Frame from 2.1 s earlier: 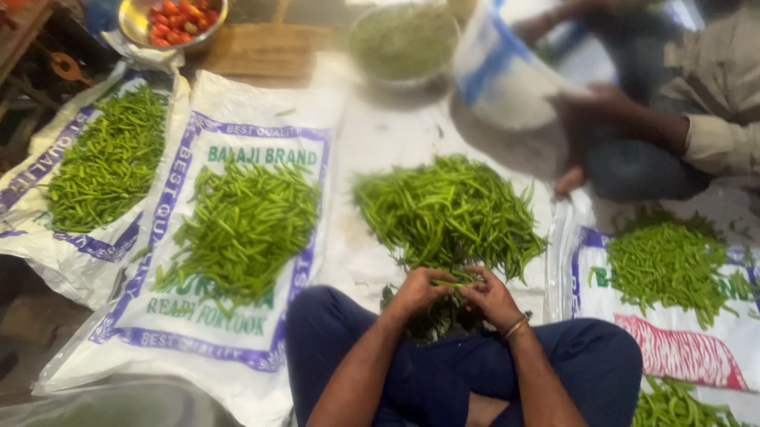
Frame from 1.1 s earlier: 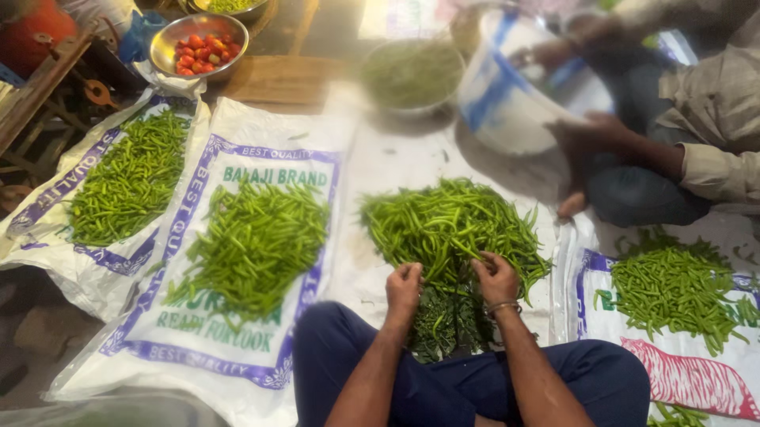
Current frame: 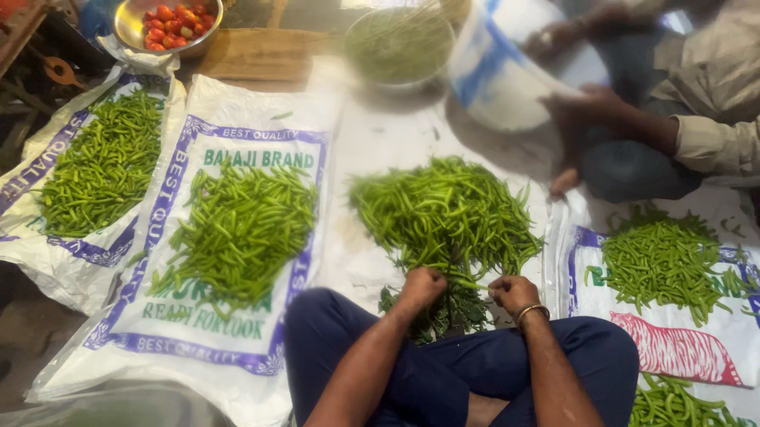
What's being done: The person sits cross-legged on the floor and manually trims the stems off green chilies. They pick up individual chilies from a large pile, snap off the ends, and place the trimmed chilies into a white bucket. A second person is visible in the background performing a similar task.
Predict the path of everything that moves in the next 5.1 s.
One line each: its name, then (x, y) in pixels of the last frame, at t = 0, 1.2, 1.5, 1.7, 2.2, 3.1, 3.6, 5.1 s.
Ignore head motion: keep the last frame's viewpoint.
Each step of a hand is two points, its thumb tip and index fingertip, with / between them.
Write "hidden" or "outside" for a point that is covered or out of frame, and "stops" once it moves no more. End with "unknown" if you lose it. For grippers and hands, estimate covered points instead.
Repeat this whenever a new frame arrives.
green chili: hidden (465, 285) (462, 287) (461, 285) (450, 278) hidden hidden hidden
left hand: (443, 283)/(442, 284) (445, 283)/(446, 280) (444, 288)/(438, 288) (443, 294)/(438, 284) (452, 283)/(450, 275) (405, 255)/(406, 254) (436, 263)/(435, 263) (444, 284)/(441, 285)
right hand: (491, 291)/(491, 287) (478, 287)/(477, 282) (474, 290)/(473, 284) (475, 285)/(473, 274) (466, 281)/(463, 277) (479, 262)/(489, 260) (473, 276)/(475, 274) (484, 276)/(484, 272)

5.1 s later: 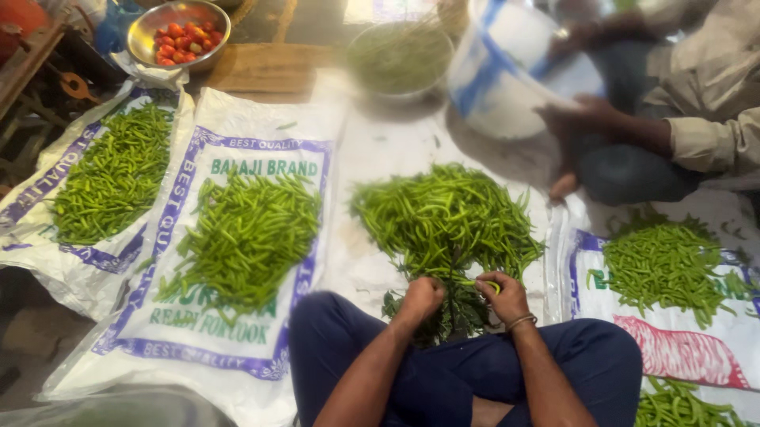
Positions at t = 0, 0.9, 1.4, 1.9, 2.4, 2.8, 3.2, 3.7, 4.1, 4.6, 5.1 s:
green chili: (489, 285) (472, 287) (448, 280) hidden hidden hidden hidden hidden hidden hidden hidden
green chili: hidden hidden hidden hidden hidden hidden hidden hidden hidden (491, 245) (485, 276)
left hand: (439, 290)/(436, 291) (451, 291)/(447, 283) (448, 285)/(447, 276) (413, 259)/(417, 261) (438, 310)/(433, 309) (440, 294)/(434, 294) (445, 294)/(443, 295) (453, 308)/(453, 309) (432, 291)/(425, 292) (428, 301)/(419, 281) (426, 285)/(421, 275)
right hand: (477, 280)/(478, 277) (468, 287)/(466, 278) (465, 286)/(460, 279) (490, 274)/(487, 275) (486, 293)/(485, 287) (468, 295)/(468, 287) (444, 308)/(442, 302) (451, 316)/(456, 314) (461, 327)/(459, 320) (487, 252)/(492, 243) (493, 289)/(495, 288)

